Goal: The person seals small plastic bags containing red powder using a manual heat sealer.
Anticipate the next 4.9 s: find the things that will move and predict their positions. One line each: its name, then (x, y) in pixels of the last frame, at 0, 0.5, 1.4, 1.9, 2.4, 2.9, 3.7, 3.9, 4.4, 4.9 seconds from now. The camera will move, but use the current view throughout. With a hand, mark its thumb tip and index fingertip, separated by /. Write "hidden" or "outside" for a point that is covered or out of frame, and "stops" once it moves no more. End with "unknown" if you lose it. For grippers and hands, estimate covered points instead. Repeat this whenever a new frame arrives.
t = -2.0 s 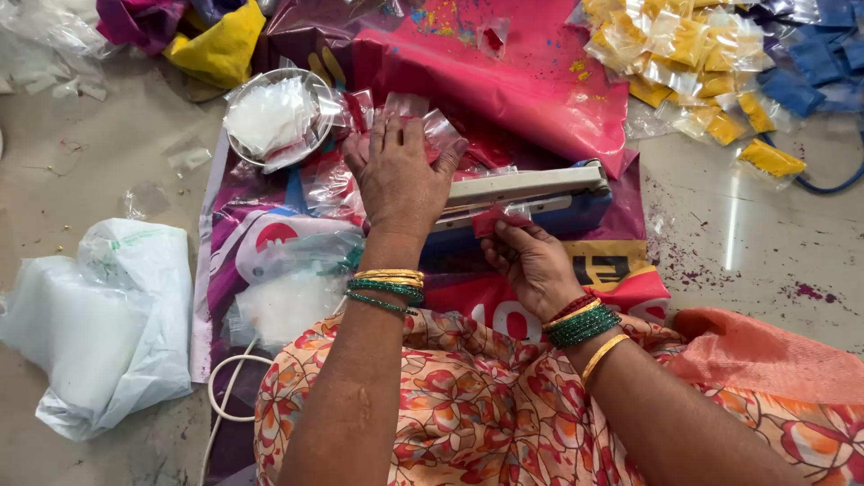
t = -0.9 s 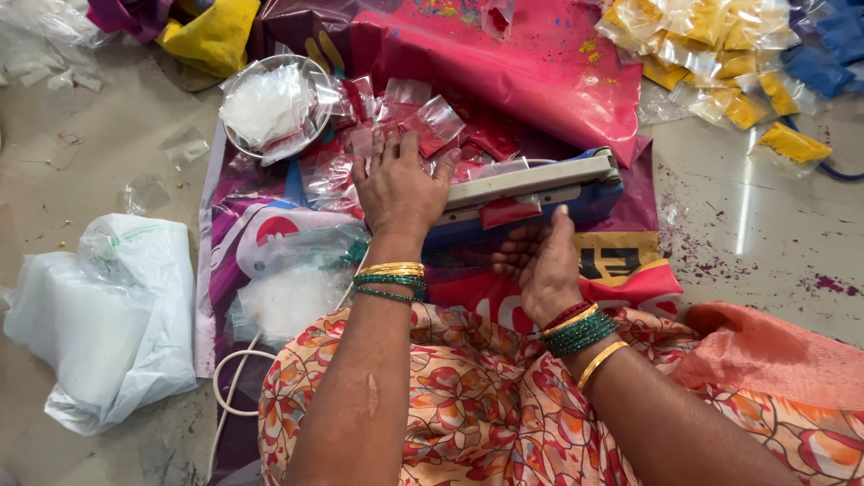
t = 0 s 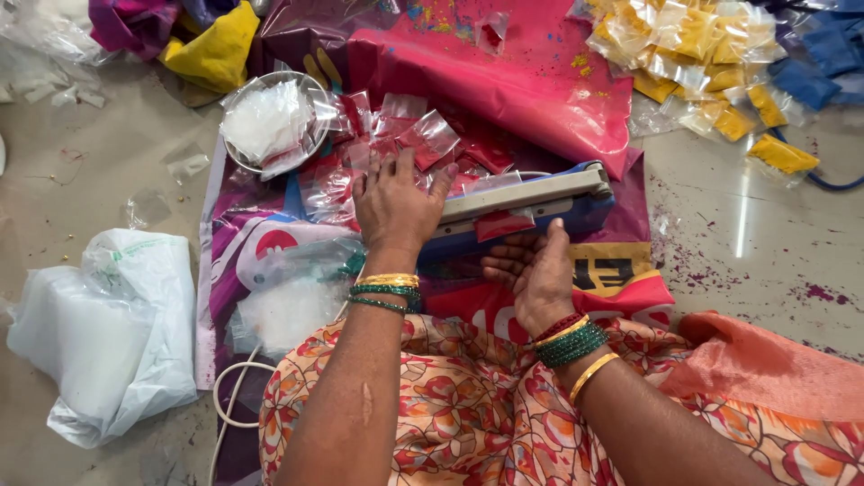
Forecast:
small clear bag of red powder: (502, 221) (500, 222) (455, 281) (479, 294) (471, 282) (482, 274) (477, 269) (481, 267) (486, 267) (486, 272)
left hand: (454, 169)/(408, 150) (448, 309)/(389, 268) (445, 295)/(446, 288) (471, 304)/(469, 302) (451, 296)/(452, 295) (477, 313)/(471, 295) (464, 299)/(460, 287) (464, 297)/(459, 286) (465, 301)/(459, 292) (470, 300)/(462, 294)
right hand: (561, 220)/(509, 236) (529, 221)/(519, 228) (482, 299)/(480, 292) (493, 305)/(494, 299) (506, 297)/(506, 293) (495, 310)/(489, 295) (505, 284)/(495, 283) (504, 291)/(502, 280) (510, 282)/(512, 274) (481, 317)/(478, 297)

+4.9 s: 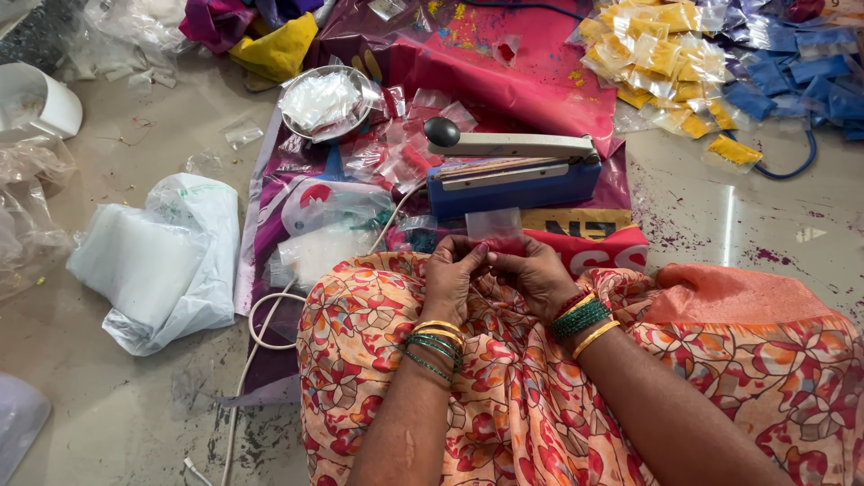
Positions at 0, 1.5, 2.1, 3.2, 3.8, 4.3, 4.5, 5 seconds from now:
small clear bag of red powder: (495, 232) (495, 235) (478, 234) (397, 128) stops
small clear bag of red powder: (506, 50) (506, 50) (506, 50) (506, 50) (506, 50) (516, 62) (540, 45) (546, 240)
left hand: (484, 244)/(477, 240) (470, 236)/(471, 235) (463, 242)/(464, 242) (523, 305)/(519, 294) (564, 287)/(540, 291) (561, 290)/(554, 286) (555, 287)/(549, 280) (533, 274)/(540, 227)
right hand: (494, 254)/(491, 240) (505, 241)/(499, 236) (502, 236)/(492, 241) (522, 221)/(520, 221) (530, 81)/(535, 69) (531, 64)/(531, 52) (584, 31)/(561, 29) (577, 253)/(570, 242)

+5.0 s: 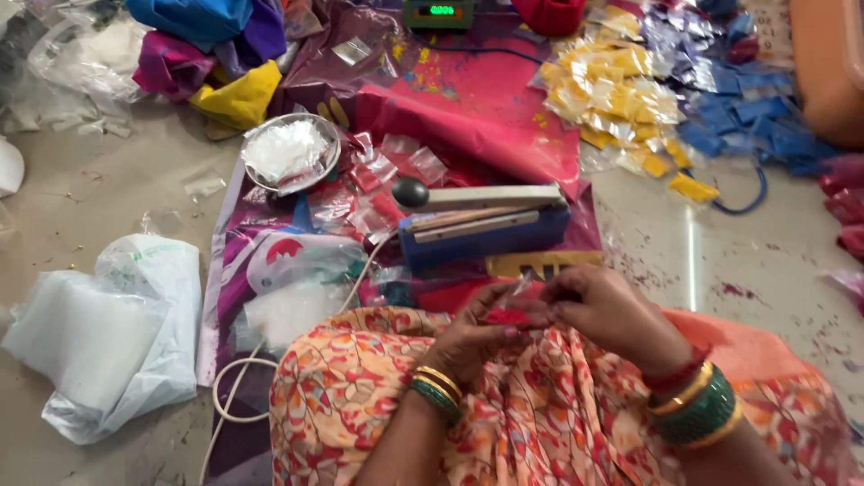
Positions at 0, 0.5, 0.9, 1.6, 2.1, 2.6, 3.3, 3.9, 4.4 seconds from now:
small clear bag of red powder: (524, 300) (513, 307) (512, 300) (476, 285) (474, 284) (493, 296) (493, 294) (494, 292) (494, 282)
left hand: (513, 332)/(516, 282) (493, 304)/(496, 302) (492, 297)/(488, 304) (465, 288)/(462, 289) (459, 290)/(459, 289) (477, 295)/(477, 290) (483, 298)/(486, 295) (480, 297)/(487, 293) (476, 295)/(487, 293)
right hand: (555, 309)/(547, 297) (539, 304)/(538, 289) (533, 302)/(539, 294) (506, 311)/(502, 307) (502, 311)/(496, 283) (510, 286)/(514, 282) (508, 289)/(510, 288) (509, 292)/(502, 284) (516, 277)/(512, 277)

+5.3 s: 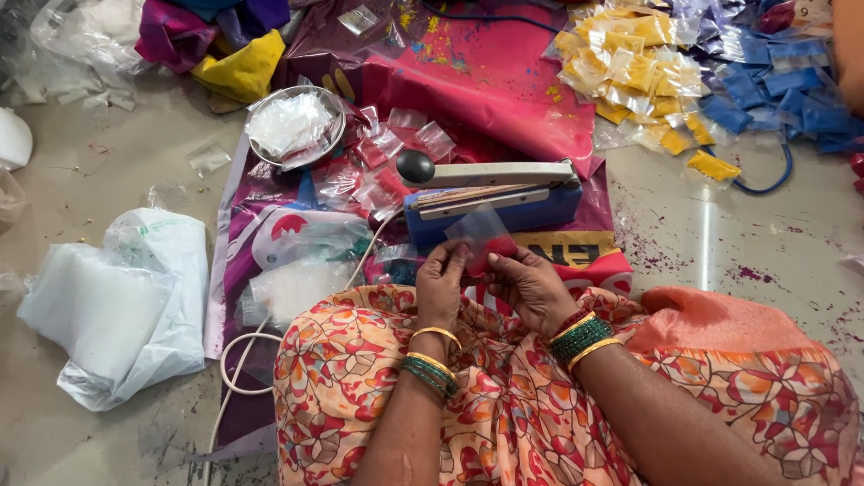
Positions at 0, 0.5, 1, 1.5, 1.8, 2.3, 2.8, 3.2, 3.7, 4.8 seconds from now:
small clear bag of red powder: (483, 242) (488, 232) (498, 215) (499, 214) (500, 213) (502, 212) (502, 212) (500, 216) (498, 216) (476, 277)
left hand: (464, 246)/(473, 247) (437, 147)/(419, 137) (453, 142)/(424, 127) (437, 160)/(419, 150) (434, 167)/(418, 163) (436, 167)/(420, 158) (450, 162)/(419, 153) (438, 152)/(397, 109) (463, 285)/(467, 283) (463, 282)/(460, 280)
right hand: (497, 256)/(493, 250) (492, 236)/(491, 234) (502, 217)/(499, 215) (503, 216)/(501, 214) (502, 215)/(503, 216) (558, 212)/(513, 227) (557, 214)/(518, 225) (525, 208)/(517, 217) (517, 216)/(514, 214) (493, 279)/(494, 276)

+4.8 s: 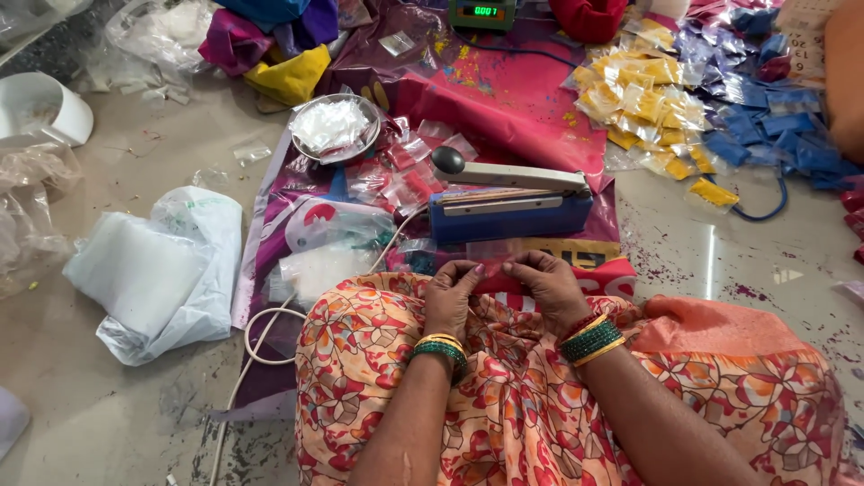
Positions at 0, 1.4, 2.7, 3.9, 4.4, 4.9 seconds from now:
small clear bag of red powder: (493, 263) (489, 259) (490, 254) (493, 261) (496, 258) (417, 180)
left hand: (480, 267)/(477, 266) (481, 269)/(481, 267) (494, 282)/(488, 270) (494, 275)/(493, 272) (490, 272)/(492, 271) (404, 247)/(399, 256)

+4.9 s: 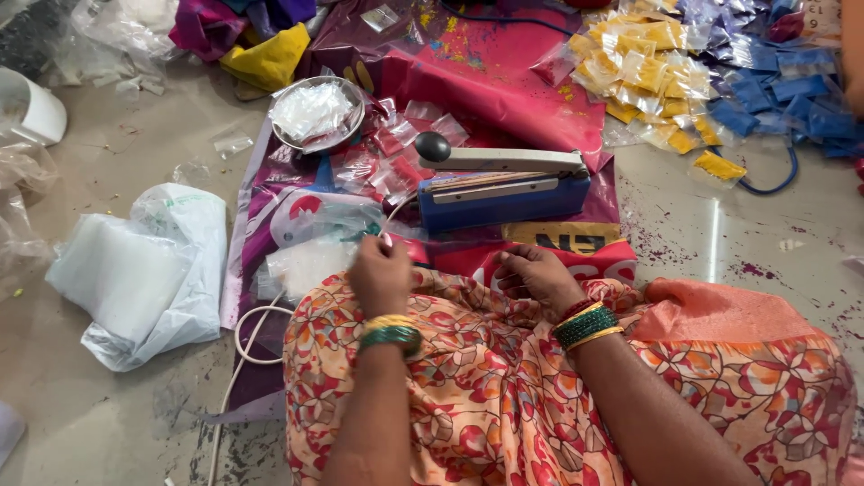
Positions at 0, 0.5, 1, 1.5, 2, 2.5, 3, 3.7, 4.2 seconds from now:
small clear bag of red powder: (555, 65) (555, 65) (555, 65) (555, 65) (561, 51) (561, 214) (526, 274) (517, 268) (507, 257)
left hand: (396, 243)/(392, 253) (415, 210)/(394, 207) (528, 319)/(521, 303) (524, 350)/(522, 324) (524, 343)/(524, 328) (496, 242)/(505, 247) (513, 269)/(515, 267) (505, 257)/(503, 259) (484, 250)/(481, 250)
right hand: (505, 254)/(498, 259) (503, 255)/(497, 260) (611, 191)/(625, 187) (576, 77)/(587, 62) (578, 49)/(580, 50) (587, 226)/(581, 214) (546, 275)/(547, 267) (538, 256)/(540, 243) (534, 254)/(532, 253)

